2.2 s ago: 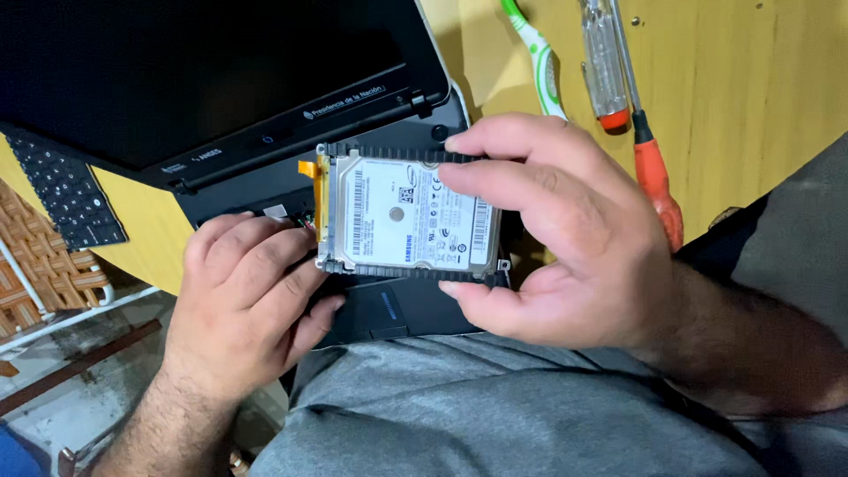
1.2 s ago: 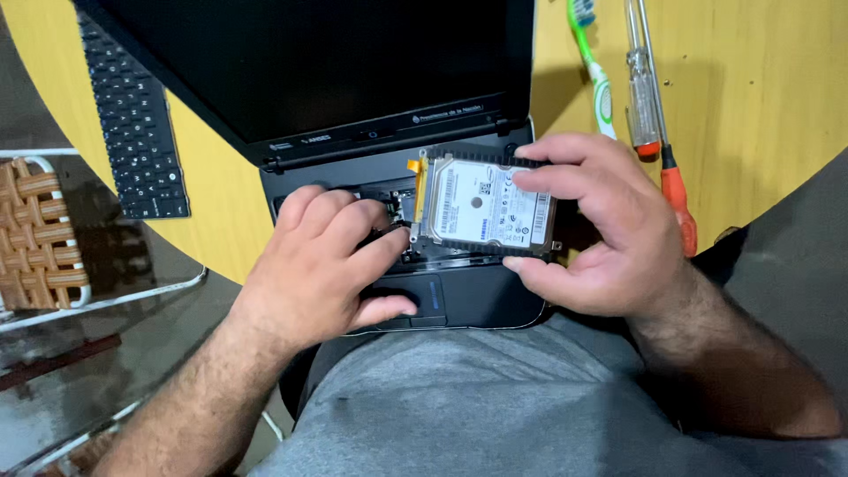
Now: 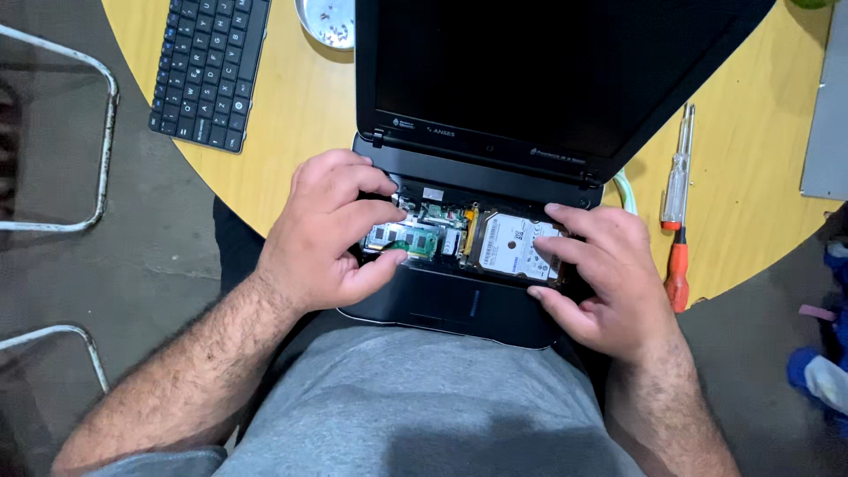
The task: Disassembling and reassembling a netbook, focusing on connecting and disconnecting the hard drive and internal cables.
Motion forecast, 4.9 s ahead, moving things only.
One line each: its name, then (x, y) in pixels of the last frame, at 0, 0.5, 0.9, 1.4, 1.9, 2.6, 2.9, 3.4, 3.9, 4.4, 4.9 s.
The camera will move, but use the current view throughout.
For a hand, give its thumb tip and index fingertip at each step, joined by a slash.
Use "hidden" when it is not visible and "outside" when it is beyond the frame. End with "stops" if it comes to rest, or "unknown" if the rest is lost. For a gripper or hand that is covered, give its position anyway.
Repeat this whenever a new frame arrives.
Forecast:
Samsung hard drive in black caddy: (517, 246) (513, 244) (499, 240) (502, 240) (506, 241) (505, 242) (509, 242) (521, 244) (517, 245) stops
left hand: (405, 249)/(399, 217) (405, 249)/(399, 217) (405, 251)/(398, 216) (406, 252)/(396, 216) (407, 255)/(396, 218) (411, 259)/(400, 219) (410, 259)/(398, 216) (400, 249)/(387, 193) (412, 265)/(393, 195) stops
right hand: (531, 289)/(539, 240) (528, 286)/(535, 240) (508, 280)/(504, 246) (525, 289)/(511, 229) (530, 291)/(520, 230) (520, 287)/(513, 252) (530, 294)/(520, 262) (561, 288)/(578, 227) (552, 284)/(573, 222) (563, 286)/(577, 224) (547, 292)/(569, 236)

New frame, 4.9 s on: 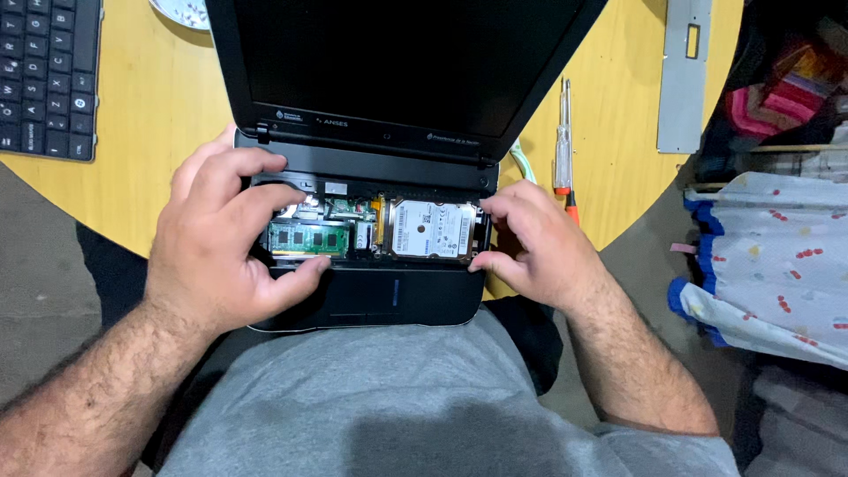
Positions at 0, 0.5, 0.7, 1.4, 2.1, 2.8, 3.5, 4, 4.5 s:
Samsung hard drive in black caddy: (431, 229) (427, 228) (426, 228) (458, 233) stops
left hand: (325, 258)/(299, 196) (324, 260)/(294, 194) (314, 255)/(290, 192) (444, 276)/(482, 202) (449, 271)/(483, 197) (452, 269)/(483, 195) (451, 268)/(478, 199) (448, 272)/(477, 199) (457, 271)/(477, 202)
right hand: (467, 268)/(480, 212) (464, 265)/(479, 214) (471, 272)/(479, 202) (457, 329)/(484, 248) (476, 256)/(483, 222) (475, 261)/(488, 203) (468, 267)/(481, 207) (473, 266)/(486, 217) (484, 252)/(478, 248)

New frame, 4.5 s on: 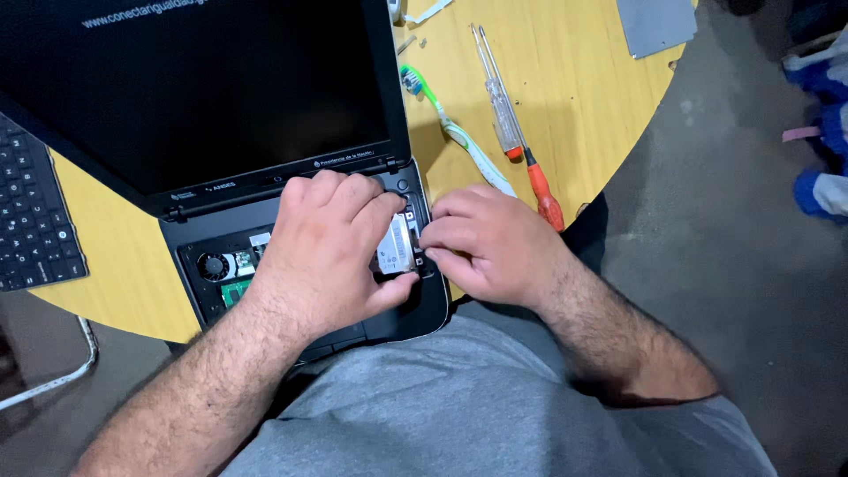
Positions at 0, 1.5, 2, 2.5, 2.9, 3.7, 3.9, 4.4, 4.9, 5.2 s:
Samsung hard drive in black caddy: (392, 246) (388, 243) (394, 242) (400, 235) (404, 234) (386, 243) (387, 243) (371, 250) stops
left hand: (408, 278)/(399, 203) (404, 269)/(392, 202) (403, 275)/(395, 208) (403, 278)/(393, 203) (385, 250)/(384, 235) (377, 278)/(372, 230) (380, 276)/(366, 242) (349, 269)/(355, 223) (364, 281)/(350, 222) (368, 289)/(348, 212)
right hand: (428, 251)/(424, 247) (412, 238)/(427, 232) (423, 235)/(432, 237) (418, 259)/(422, 218) (430, 257)/(414, 202) (409, 262)/(403, 210) (396, 262)/(428, 248) (410, 237)/(426, 248) (408, 231)/(428, 249) (394, 238)/(432, 251)

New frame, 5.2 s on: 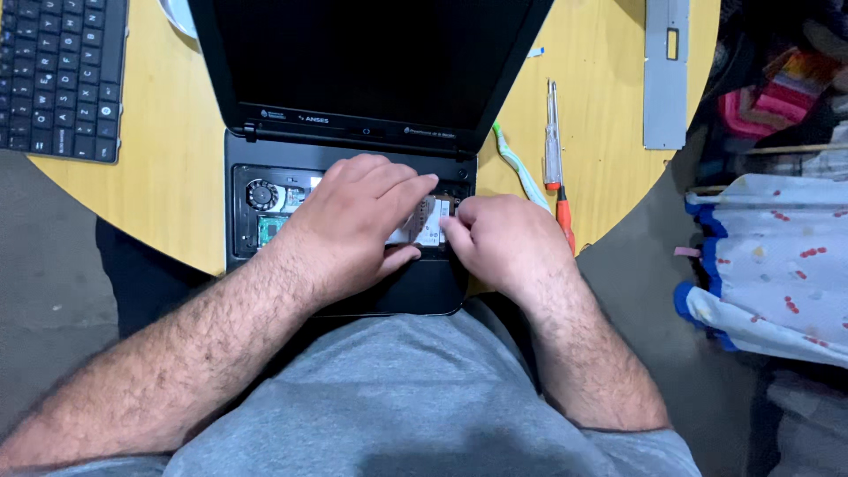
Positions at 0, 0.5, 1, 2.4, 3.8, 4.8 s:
Samsung hard drive in black caddy: (421, 223) (424, 220) (422, 220) (410, 217) (445, 228) (470, 237)
left hand: (414, 256)/(432, 181) (417, 260)/(432, 175) (419, 267)/(429, 181) (276, 211)/(271, 177) (337, 254)/(349, 225) (238, 194)/(243, 163)
right hand: (445, 220)/(469, 242) (458, 214)/(473, 239) (436, 279)/(461, 174) (438, 255)/(445, 179) (446, 267)/(456, 190) (461, 274)/(494, 206)

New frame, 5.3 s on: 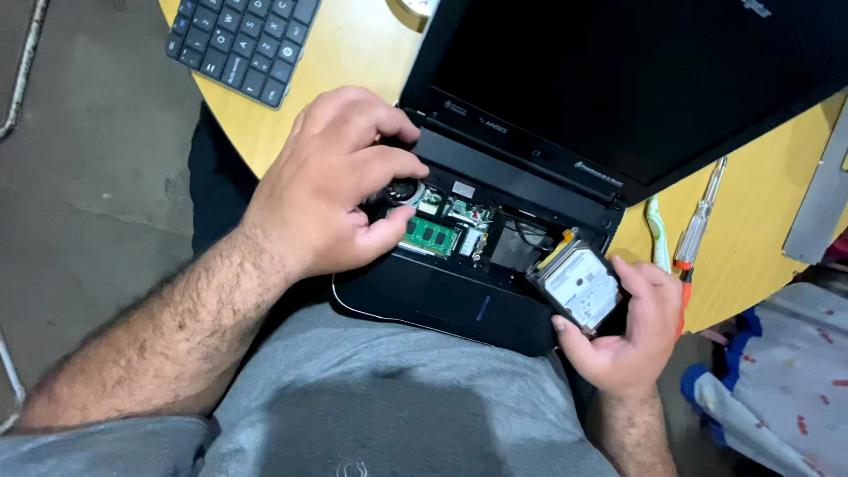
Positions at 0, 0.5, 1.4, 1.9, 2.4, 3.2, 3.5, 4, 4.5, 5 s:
Samsung hard drive in black caddy: (579, 285) (657, 263) (648, 254) stops
black open netbook: (526, 168) (526, 165) (528, 167) (525, 169) (522, 169) (519, 167) (518, 167) (498, 163) (516, 174) (522, 175)
left hand: (409, 206)/(421, 172) (411, 209)/(398, 208) (412, 212)/(406, 201) (410, 210)/(402, 202) (413, 211)/(403, 202) (412, 203)/(401, 209) (417, 207)/(407, 205) (419, 214)/(416, 198) (433, 216)/(418, 192) (427, 222)/(414, 191)
right hand: (557, 315)/(617, 263) (627, 290)/(695, 261) (477, 260)/(482, 226) (480, 246)/(488, 234) (483, 241)/(489, 235) (487, 241)/(489, 237) (511, 268)/(514, 259) (537, 342)/(578, 295) (590, 418)/(611, 370) (576, 438)/(605, 427)

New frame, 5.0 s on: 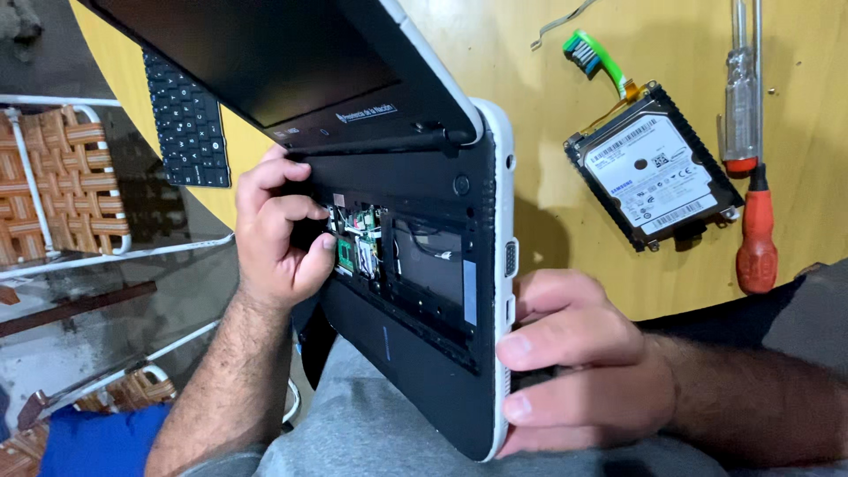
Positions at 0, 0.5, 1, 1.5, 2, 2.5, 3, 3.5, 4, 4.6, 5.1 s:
black open netbook: (358, 166) (360, 166) (365, 168) (405, 163) (420, 153) (403, 158) (398, 165) (395, 171) (388, 167) (391, 163) (387, 170)
left hand: (327, 235)/(320, 210) (328, 236)/(320, 211) (331, 236)/(323, 211) (347, 232)/(334, 220) (351, 238)/(329, 232) (345, 239)/(324, 232) (340, 239)/(320, 235) (341, 244)/(316, 235) (337, 243)/(313, 233) (337, 240)/(310, 233) (342, 270)/(311, 256)
right hand: (494, 435)/(515, 423) (501, 433)/(521, 404) (504, 430)/(535, 404) (511, 392)/(536, 318) (496, 354)/(514, 276) (433, 264)/(425, 227) (440, 266)/(444, 241) (444, 246)/(448, 229) (436, 252)/(436, 232) (435, 247)/(439, 229) (451, 350)/(447, 275)

